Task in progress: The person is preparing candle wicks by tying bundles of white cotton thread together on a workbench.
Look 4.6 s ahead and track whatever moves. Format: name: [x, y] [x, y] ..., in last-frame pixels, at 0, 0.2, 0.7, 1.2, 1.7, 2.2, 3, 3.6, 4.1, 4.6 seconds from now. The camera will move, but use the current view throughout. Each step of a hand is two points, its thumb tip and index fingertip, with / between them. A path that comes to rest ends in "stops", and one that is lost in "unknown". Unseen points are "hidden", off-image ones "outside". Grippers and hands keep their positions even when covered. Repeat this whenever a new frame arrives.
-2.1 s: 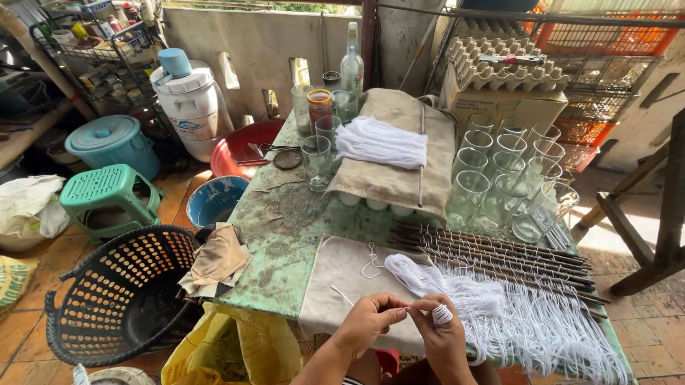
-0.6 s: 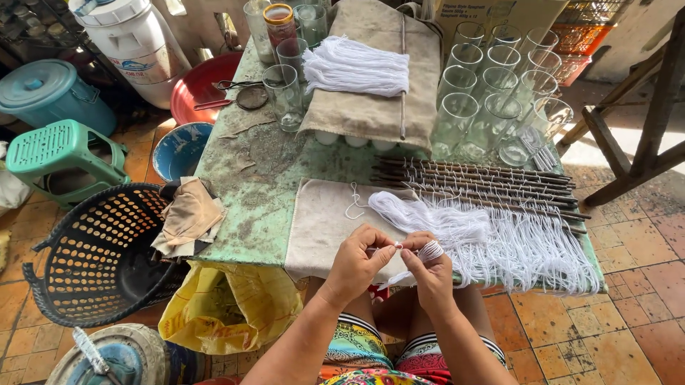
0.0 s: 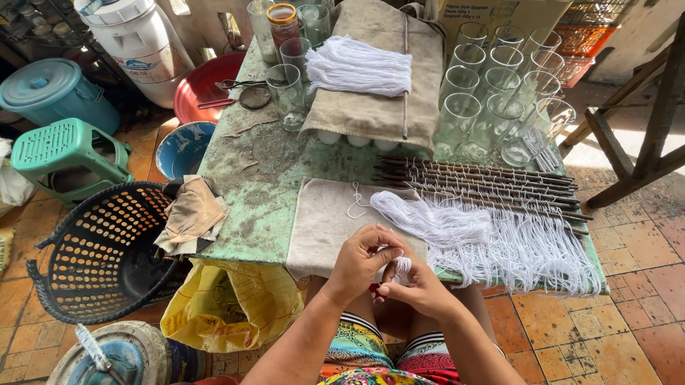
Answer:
small bunch of tied white wicks: [402, 267] [437, 261] [427, 224] [416, 231] [396, 243] [385, 248] [439, 271] [425, 268] [449, 259] [425, 251]
white cotton strand: [356, 203] [356, 203] [359, 201] [221, 172] [386, 234] [320, 241] [369, 244] [361, 247] [365, 234] [332, 246]
left hand: [400, 250]/[400, 245] [385, 244]/[383, 239] [358, 217]/[353, 217] outside [401, 223]/[396, 222] [371, 243]/[374, 221] [344, 228]/[342, 224] [316, 233]/[312, 239] [311, 232]/[311, 232] [397, 251]/[400, 231]
right hand: [400, 275]/[403, 282] [475, 237]/[459, 257] [420, 212]/[421, 194] [423, 208]/[411, 197] [378, 256]/[379, 248] [363, 251]/[368, 265] [438, 256]/[435, 256] [419, 257]/[416, 260] [459, 240]/[451, 244] [396, 250]/[393, 244]

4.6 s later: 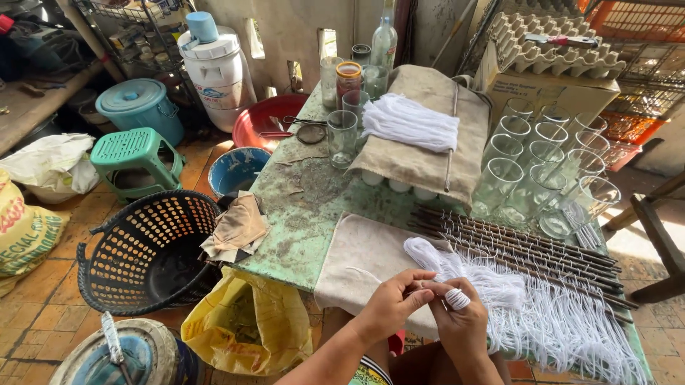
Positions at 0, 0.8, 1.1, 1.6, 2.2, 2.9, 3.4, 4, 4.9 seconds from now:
small bunch of tied white wicks: [457, 299] [437, 307] [462, 299] [470, 306] [446, 318] [467, 275] [448, 273] [447, 287] [462, 323]
white cotton strand: [369, 276] [424, 282] [432, 289] [438, 288] [438, 302] hidden hidden hidden hidden
white cotton strand: hidden hidden hidden hidden hidden hidden [430, 233] [395, 262] [401, 282]
left hand: [431, 292]/[435, 274] [421, 277]/[417, 280] [426, 290]/[426, 282] [443, 293]/[443, 294] [441, 293]/[443, 292] [424, 242]/[426, 240] [419, 227]/[419, 226] [389, 248]/[386, 249] [361, 276]/[356, 274]
right hand: [428, 293]/[426, 286] [425, 293]/[427, 295] [435, 293]/[435, 296] [442, 291]/[440, 294] [420, 338]/[423, 337] [439, 265]/[469, 246] [424, 273]/[454, 244] [414, 280]/[416, 265] [475, 307]/[468, 305]

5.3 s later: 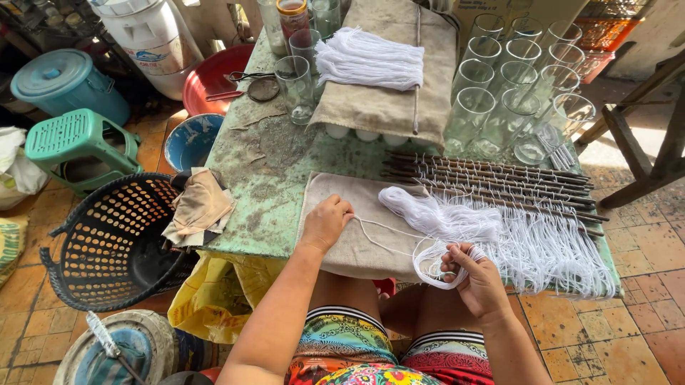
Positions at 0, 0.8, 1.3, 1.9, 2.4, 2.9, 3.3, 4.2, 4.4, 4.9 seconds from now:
small bunch of tied white wicks: [444, 265] [426, 249] [397, 286] [435, 241] [413, 253] [520, 246] [433, 216] [425, 239] [444, 254] [446, 259]
white cotton strand: [387, 233] [338, 239] [340, 244] [407, 236] [414, 239] hidden hidden hidden hidden hidden
left hand: [353, 215]/[347, 215] [396, 245]/[400, 237] [414, 270]/[414, 269] [403, 236]/[404, 237] [411, 239]/[409, 236] [393, 231]/[393, 230] [395, 196]/[395, 189] [355, 204]/[352, 207] [307, 204]/[308, 198] [352, 236]/[345, 236]
right hand: [454, 250]/[448, 249] [400, 242]/[396, 239] [397, 255]/[387, 256] [408, 233]/[407, 233] [439, 229]/[436, 240] [589, 208]/[607, 189] [411, 215]/[430, 189] [402, 235]/[398, 235] [450, 236]/[446, 236] [457, 236]/[453, 236]

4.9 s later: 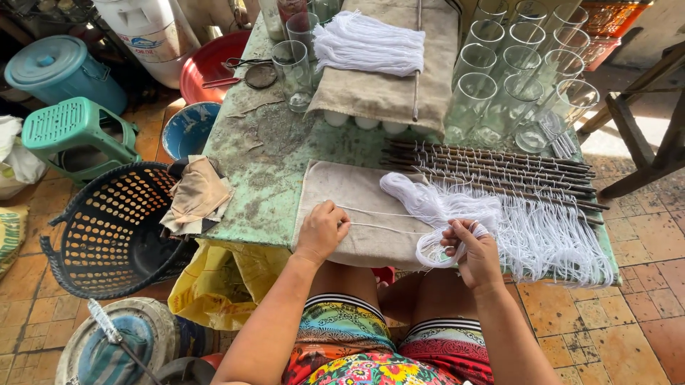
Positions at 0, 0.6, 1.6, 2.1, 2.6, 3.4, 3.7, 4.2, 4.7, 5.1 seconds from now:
small bunch of tied white wicks: [444, 246] [435, 250] [444, 234] [419, 240] [433, 230] [412, 248] [524, 214] [424, 202] stops
white cotton strand: [387, 221] [373, 216] [408, 225] [401, 218] [409, 228] [404, 233] hidden hidden hidden hidden
left hand: [350, 223]/[344, 223] [328, 203]/[322, 203] [406, 226]/[406, 224] [398, 216]/[396, 218] [404, 228]/[404, 231] [415, 228]/[415, 224] [376, 203]/[376, 206] [375, 189]/[379, 187] [384, 186]/[378, 187] [378, 190]/[376, 193]
right hand: [456, 223]/[451, 223] [439, 229]/[436, 229] [411, 226]/[411, 225] [406, 227]/[404, 227] [409, 226]/[407, 225] [392, 273]/[393, 269] [556, 183]/[569, 159] [401, 205]/[422, 170] stops

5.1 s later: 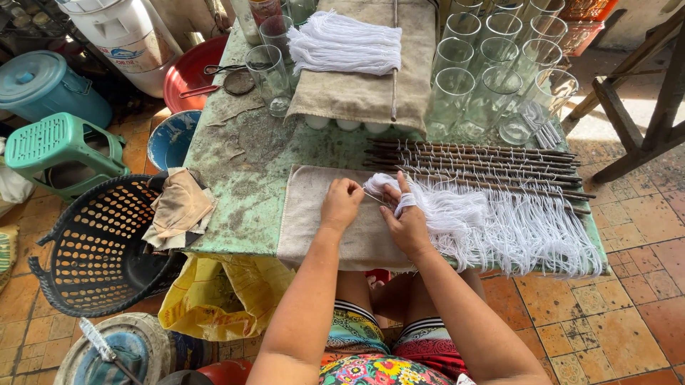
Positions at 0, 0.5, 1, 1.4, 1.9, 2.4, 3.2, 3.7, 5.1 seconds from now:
small bunch of tied white wicks: [405, 202] [405, 202] [407, 204] [441, 222] [408, 237] [430, 253] [423, 256] [416, 240] [415, 237]
white cotton strand: [374, 197] [370, 197] [327, 177] [374, 206] [376, 235] [360, 229] [360, 224] [359, 229] [386, 224]
left hand: [361, 192]/[359, 194] [361, 190]/[354, 194] [260, 151]/[268, 160] [336, 217]/[336, 208] [363, 231]/[372, 229] [309, 227]/[309, 225] [309, 216]/[302, 217] [356, 207]/[369, 208] [380, 225]/[377, 222]
right hand: [381, 209]/[403, 171] [382, 209]/[403, 171] [381, 211]/[403, 172] [416, 207]/[421, 197] [380, 246]/[382, 246] [436, 231]/[434, 232] [424, 230]/[422, 231] [384, 245]/[386, 243] [394, 232]/[392, 229]

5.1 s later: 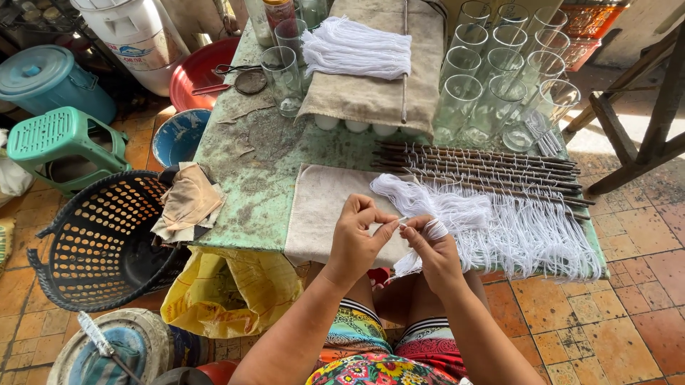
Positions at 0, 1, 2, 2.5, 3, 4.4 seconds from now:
small bunch of tied white wicks: [428, 235] [414, 241] [435, 199] [424, 203] [416, 204] [412, 226]
white cotton strand: hidden hidden hidden [392, 199] [388, 202] [310, 239]
left hand: [396, 221]/[394, 219] [402, 230]/[401, 225] [384, 195]/[385, 192] [386, 197]/[383, 196] [384, 203]/[383, 199] [388, 227]/[389, 220]
right hand: [408, 230]/[405, 227] [433, 220]/[429, 232] [408, 196]/[430, 170] [399, 209]/[419, 175] [395, 207]/[410, 175] [381, 245]/[395, 204]

